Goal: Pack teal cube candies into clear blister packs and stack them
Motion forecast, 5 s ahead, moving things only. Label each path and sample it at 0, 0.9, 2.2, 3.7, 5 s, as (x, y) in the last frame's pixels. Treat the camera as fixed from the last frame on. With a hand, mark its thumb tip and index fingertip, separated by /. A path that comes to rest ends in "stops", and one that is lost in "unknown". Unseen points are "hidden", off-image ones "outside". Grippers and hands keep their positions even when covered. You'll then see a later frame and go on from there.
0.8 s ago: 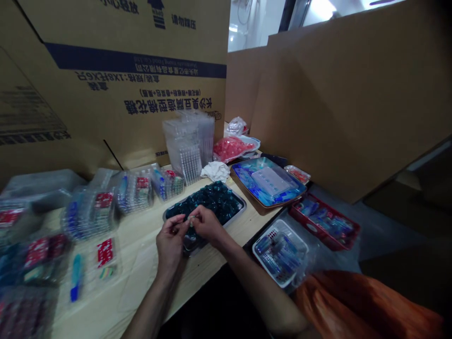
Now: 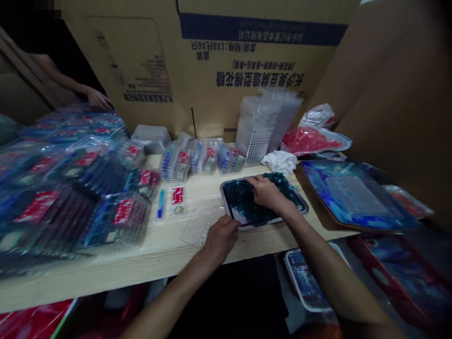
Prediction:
clear blister tray for cubes: (200, 224) (200, 224) (200, 224) (202, 218) (202, 204)
teal cube candy: hidden (235, 191) (236, 197) (200, 196) (204, 197)
left hand: (234, 229)/(242, 227) (234, 194)/(233, 190) (235, 199)/(237, 193) (203, 196)/(206, 194) (211, 213)/(210, 205)
right hand: (257, 192)/(248, 179) (239, 192)/(235, 187) (237, 197)/(235, 195) (212, 240)/(203, 235) (216, 214)/(215, 211)

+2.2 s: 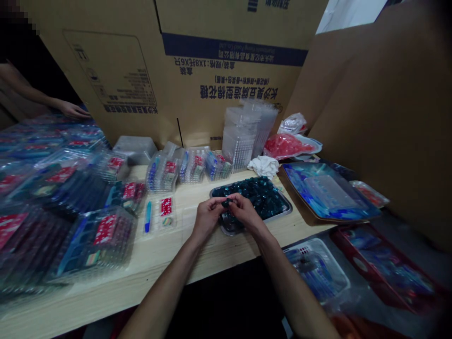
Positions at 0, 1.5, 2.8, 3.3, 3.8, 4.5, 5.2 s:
clear blister tray for cubes: (189, 223) (194, 227) (193, 213) stops
teal cube candy: (226, 202) (191, 204) stops
left hand: (225, 205)/(227, 199) (194, 204)/(197, 203) (203, 221)/(201, 213) (202, 218)/(202, 213) (206, 224)/(207, 215) (202, 225)/(201, 220) (200, 213)/(205, 214)
right hand: (227, 202)/(226, 201) (205, 249)/(196, 245) (208, 222)/(206, 219) (210, 220)/(206, 217) (208, 224)/(209, 226) (209, 223)/(207, 226) (209, 241)/(201, 240)

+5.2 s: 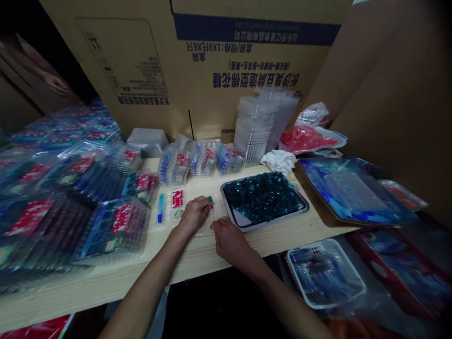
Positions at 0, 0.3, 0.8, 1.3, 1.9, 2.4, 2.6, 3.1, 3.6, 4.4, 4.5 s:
teal cube candy: hidden hidden hidden (232, 197) (214, 200) (200, 207) (204, 209) (207, 212) stops
teal cube candy: hidden hidden hidden hidden hidden hidden hidden hidden (216, 208) (194, 214) (201, 216)
left hand: (210, 207)/(215, 208) (202, 208)/(210, 203) (235, 199)/(232, 195) (230, 200)/(234, 193) (214, 202)/(215, 194) (202, 209)/(202, 204) (204, 209)/(207, 205) (207, 215)/(214, 212) (217, 206)/(216, 202) (200, 216)/(202, 209) (200, 219)/(205, 212)
right hand: (219, 235)/(212, 233) (240, 203)/(235, 195) (234, 202)/(231, 200) (235, 200)/(233, 198) (217, 200)/(217, 204) (237, 205)/(232, 197) (236, 205)/(232, 198) (232, 205)/(227, 199) (218, 213)/(213, 206) (248, 204)/(246, 195) (251, 205)/(248, 197)

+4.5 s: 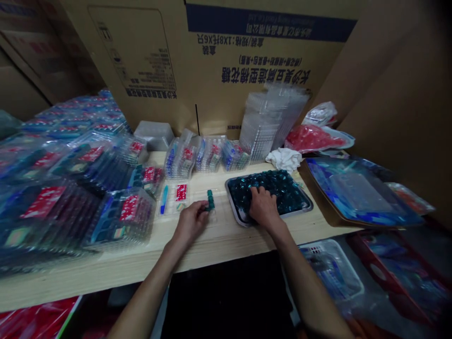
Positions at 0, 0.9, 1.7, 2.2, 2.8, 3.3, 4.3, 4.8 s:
teal cube candy: hidden (253, 190) (227, 195) (220, 194) (218, 196) (216, 198) (217, 209) (215, 209)
left hand: (205, 212)/(210, 205) (224, 204)/(229, 201) (228, 198)/(224, 191) (222, 198)/(218, 191) (219, 199)/(216, 193) (217, 199)/(216, 194) (216, 212)/(219, 203) (214, 213)/(218, 204)
right hand: (255, 201)/(252, 193) (256, 193)/(250, 191) (232, 206)/(225, 194) (228, 209)/(220, 199) (222, 208)/(220, 199) (226, 206)/(219, 201) (224, 211)/(219, 209) (221, 211)/(218, 210)

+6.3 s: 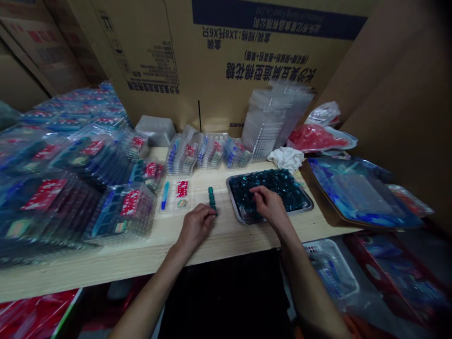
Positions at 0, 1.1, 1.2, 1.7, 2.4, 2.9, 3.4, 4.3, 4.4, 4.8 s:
clear blister tray for cubes: (213, 204) (208, 205) (207, 207) (211, 236) (217, 249) (165, 220) (179, 220) (87, 207) (82, 205) (80, 214)
blister tray with blue tube and red packet: (177, 195) (177, 195) (177, 195) (180, 204) (189, 222) (191, 220) (190, 219) (107, 207) (104, 206) (105, 214)
teal cube candy: (210, 189) (209, 190) (208, 191) (217, 210) (229, 219) (185, 197) (187, 201) (106, 193) (101, 191) (109, 198)
teal cube candy: (212, 196) (210, 197) (209, 198) (217, 220) (226, 223) (181, 204) (186, 208) (103, 201) (100, 199) (107, 205)
teal cube candy: (213, 203) (211, 203) (211, 205) (216, 227) (223, 226) (178, 211) (187, 215) (103, 209) (99, 206) hidden
teal cube candy: (213, 208) (212, 210) (211, 210) (215, 236) (220, 234) (170, 220) (184, 224) hidden hidden hidden
teal cube candy: (215, 213) hidden hidden (215, 244) (190, 233) (169, 224) (188, 231) hidden hidden hidden
tall stack of filled blister packs: (126, 214) (126, 214) (126, 214) (126, 214) (126, 214) (126, 214) (126, 214) (122, 219) (121, 217) (119, 221)
left hand: (214, 216)/(218, 215) (205, 234)/(219, 219) (207, 234)/(220, 218) (190, 226)/(187, 212) (213, 246)/(222, 227) (177, 222)/(171, 217) (175, 228)/(175, 218) (100, 224)/(107, 212) (109, 219)/(110, 207) (134, 232)/(138, 202)
right hand: (257, 195)/(250, 192) (229, 218)/(222, 218) (230, 216)/(222, 217) (227, 266)/(219, 246) (245, 246)/(237, 233) (200, 210)/(205, 193) (207, 203)/(206, 193) (137, 209)/(129, 197) unknown

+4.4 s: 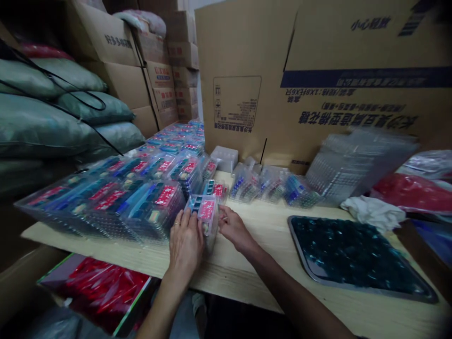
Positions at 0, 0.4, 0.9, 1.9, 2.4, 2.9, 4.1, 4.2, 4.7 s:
clear blister tray for cubes: (202, 208) (199, 216) (195, 250) (199, 247) (200, 242) (198, 246) (201, 244) (201, 243) (246, 254)
blister tray with blue tube and red packet: (203, 211) (200, 218) (196, 251) (200, 250) (201, 244) (199, 249) (202, 247) (202, 246) (248, 256)
teal cube candy: (198, 199) (200, 205) (198, 233) (199, 232) (201, 227) (196, 232) (200, 222) (199, 222) (247, 228)
teal cube candy: (197, 204) (198, 210) (196, 243) (196, 242) (198, 236) (193, 241) (196, 231) (196, 230) (243, 237)
teal cube candy: (196, 210) hidden hidden hidden hidden hidden (196, 241) (197, 240) (241, 248)
teal cube candy: hidden hidden hidden hidden hidden hidden (196, 251) (196, 251) (238, 260)
tall stack of filled blister packs: (203, 223) (198, 225) (193, 261) (197, 261) (197, 256) (196, 259) (205, 251) (205, 250) (252, 260)
filled blister pack: (215, 189) (215, 189) (213, 201) (238, 229) (242, 233) (219, 199) (223, 201) stops
left hand: (201, 222)/(200, 212) (209, 240)/(217, 214) (205, 286)/(216, 248) (214, 298)/(212, 256) (218, 288)/(214, 250) (208, 286)/(211, 253) (199, 251)/(195, 245) (201, 254)/(197, 247) (232, 229)/(226, 227)

